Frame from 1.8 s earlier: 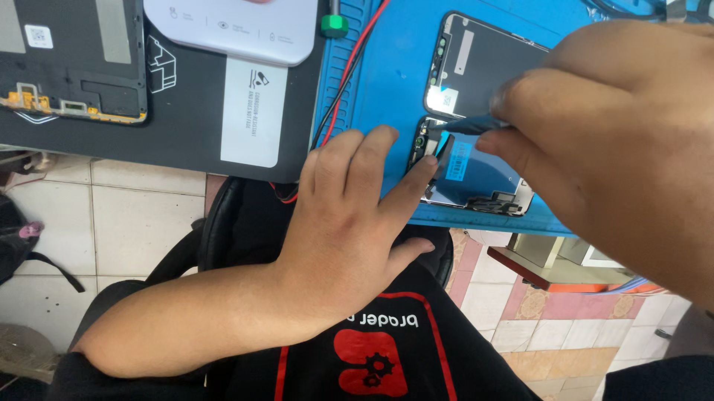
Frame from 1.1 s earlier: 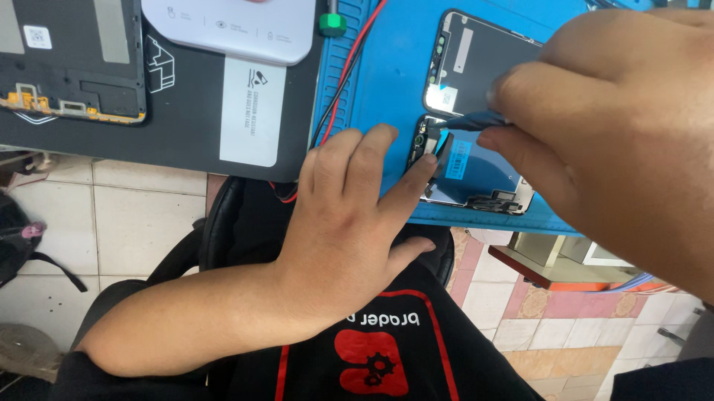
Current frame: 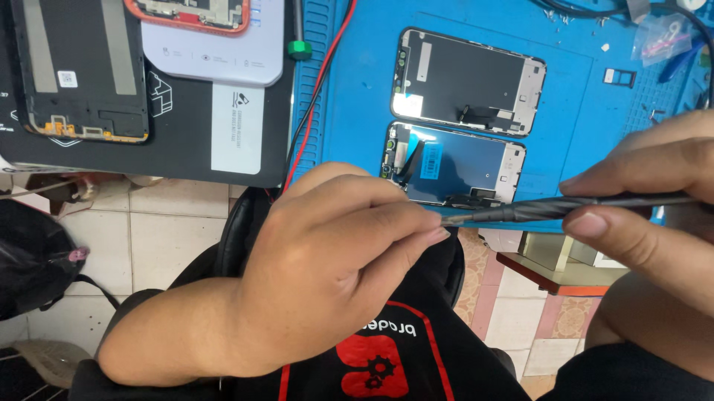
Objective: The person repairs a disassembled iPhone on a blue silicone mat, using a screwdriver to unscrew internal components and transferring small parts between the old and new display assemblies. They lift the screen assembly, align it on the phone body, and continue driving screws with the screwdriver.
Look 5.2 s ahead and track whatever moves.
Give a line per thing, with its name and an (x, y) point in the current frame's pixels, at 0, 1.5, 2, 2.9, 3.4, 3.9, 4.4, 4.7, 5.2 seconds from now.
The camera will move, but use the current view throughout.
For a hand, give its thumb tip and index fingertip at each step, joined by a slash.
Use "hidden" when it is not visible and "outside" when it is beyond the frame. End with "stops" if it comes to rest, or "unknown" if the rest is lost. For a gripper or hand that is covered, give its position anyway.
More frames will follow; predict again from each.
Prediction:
gray precision screwdriver: (575, 207) (529, 225) (529, 237) (532, 242) (576, 244) (513, 196) (499, 169) (495, 162) (486, 158)
left hand: (441, 248)/(435, 229) (452, 236)/(452, 211) (463, 256)/(461, 230) (470, 262)/(465, 239) (452, 256)/(446, 163) (423, 229)/(438, 143) (428, 215)/(437, 133) (430, 212)/(438, 129) (431, 205)/(439, 125)
right hand: (576, 241)/(580, 194) (551, 224)/(551, 210) (557, 234)/(548, 224) (558, 238)/(547, 229) (599, 243)/(603, 222) (522, 223)/(540, 190) (509, 187)/(528, 164) (497, 184)/(512, 159) (498, 189)/(504, 156)

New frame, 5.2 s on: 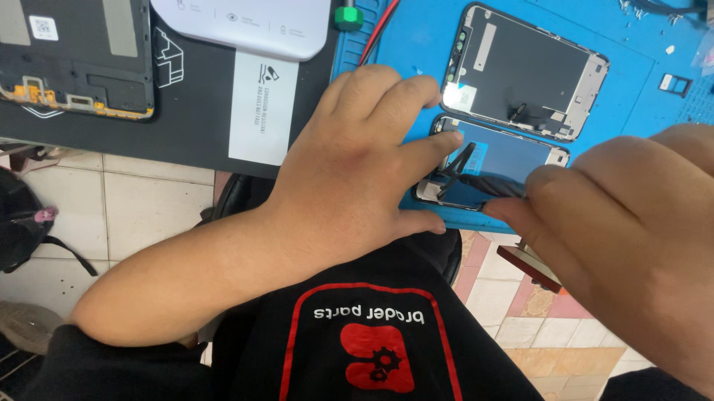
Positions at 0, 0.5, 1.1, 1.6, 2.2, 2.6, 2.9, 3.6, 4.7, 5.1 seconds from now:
gray precision screwdriver: (504, 187) (504, 187) (486, 188) (485, 195) (607, 199) (624, 224) (618, 227) hidden (560, 156) (557, 154)
left hand: (436, 231)/(457, 145) (435, 225)/(453, 145) (429, 228)/(445, 155) (428, 229)/(443, 160) (417, 249)/(423, 175) (396, 267)/(424, 202) (399, 266)/(428, 203) (400, 267)/(422, 209) (419, 274)/(438, 173) (422, 268)/(444, 166)
right hand: (513, 223)/(526, 189) (513, 252)/(503, 196) (509, 226)/(519, 188) (507, 238)/(517, 202) (599, 235)/(620, 204) (634, 254)/(649, 240) (629, 253)/(642, 239) unknown

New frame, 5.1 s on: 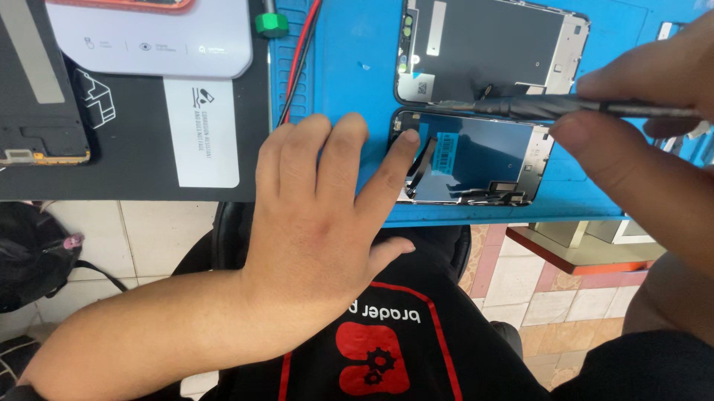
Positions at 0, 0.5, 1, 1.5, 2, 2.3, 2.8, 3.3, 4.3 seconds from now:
gray precision screwdriver: (558, 107) (519, 118) (486, 113) (463, 113) (422, 113) (431, 112) (446, 115) (445, 114) hidden
left hand: (411, 253)/(412, 137) (408, 246)/(410, 131) (403, 244)/(406, 127) (402, 241)/(404, 124) (400, 241)/(401, 127) (399, 239)/(400, 127) (400, 237)/(401, 126) (400, 239)/(402, 129) (406, 246)/(409, 142)
right hand: (567, 143)/(581, 106) (525, 157)/(541, 101) (498, 138)/(510, 92) (479, 142)/(495, 98) (468, 168)/(465, 113) (478, 149)/(470, 100) (467, 158)/(488, 107) (473, 161)/(490, 114) unknown

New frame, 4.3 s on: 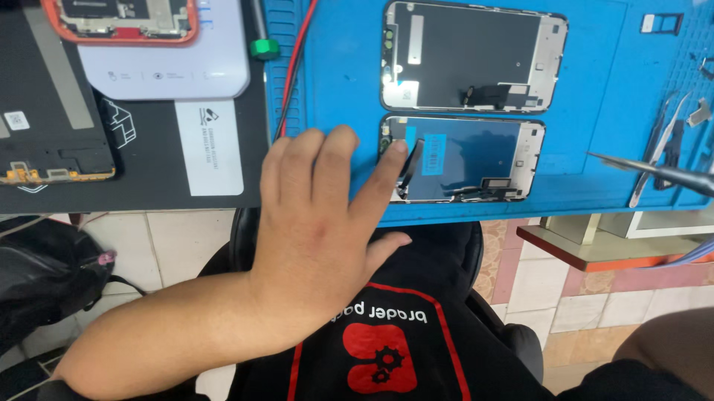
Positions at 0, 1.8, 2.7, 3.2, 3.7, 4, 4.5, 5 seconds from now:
display assembly with blue film and barcode sticker: (461, 159) (461, 159) (461, 159) (461, 159) (461, 159) (461, 159) (459, 166) (468, 175)
left hand: (405, 246)/(399, 148) (446, 245)/(453, 165) (423, 219)/(469, 129) (458, 229)/(530, 42) (427, 240)/(472, 90) (401, 222)/(413, 99) (400, 209)/(427, 110) (449, 191)/(417, 100)

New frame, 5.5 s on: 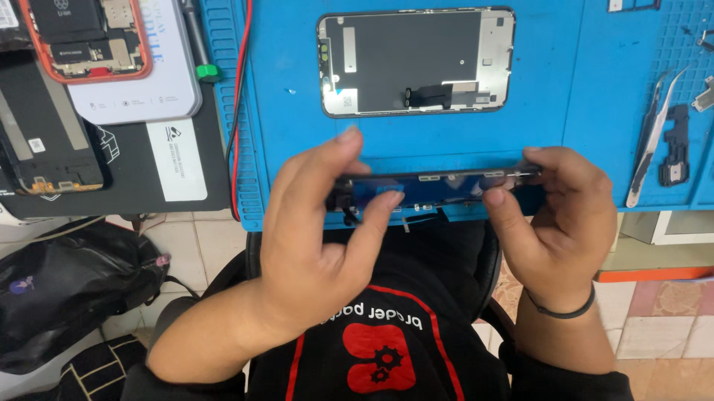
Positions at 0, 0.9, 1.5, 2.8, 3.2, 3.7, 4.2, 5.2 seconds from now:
display assembly with blue film and barcode sticker: (430, 190) (431, 205) (403, 206) (391, 233) (439, 288) (396, 225) (381, 230) (273, 189)
display assembly with dark gray backplate: (415, 62) (415, 62) (415, 62) (415, 62) (415, 62) (415, 62) (415, 62) (367, 86)
left hand: (391, 200)/(347, 137) (346, 272)/(324, 164) (345, 233)/(320, 181) (357, 340)/(313, 194) (382, 397)/(359, 327) (373, 370)/(297, 195) (376, 325)/(261, 165) (265, 217)/(194, 109)
right hand: (488, 190)/(546, 154) (518, 211)/(535, 193) (472, 227)/(489, 196) (438, 245)/(430, 199) (426, 261)/(419, 205) (432, 266)/(412, 218) (423, 263)/(397, 228) (407, 141)/(388, 32)

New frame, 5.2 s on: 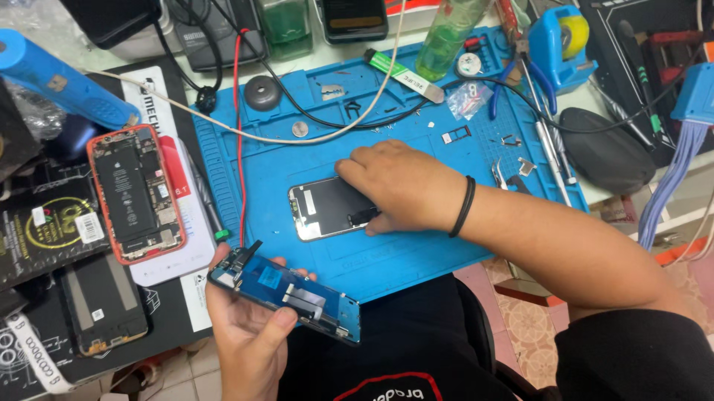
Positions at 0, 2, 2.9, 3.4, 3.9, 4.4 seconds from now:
display assembly with blue film and barcode sticker: (288, 294) (246, 324) outside outside (247, 331) (282, 320)
open coral-red iPhone body: (135, 194) (135, 194) (119, 183) (241, 245) (372, 248) (374, 240)
left hand: (289, 310)/(228, 249) (256, 350)/(165, 287) outside outside (253, 367)/(148, 287) (299, 350)/(194, 270)

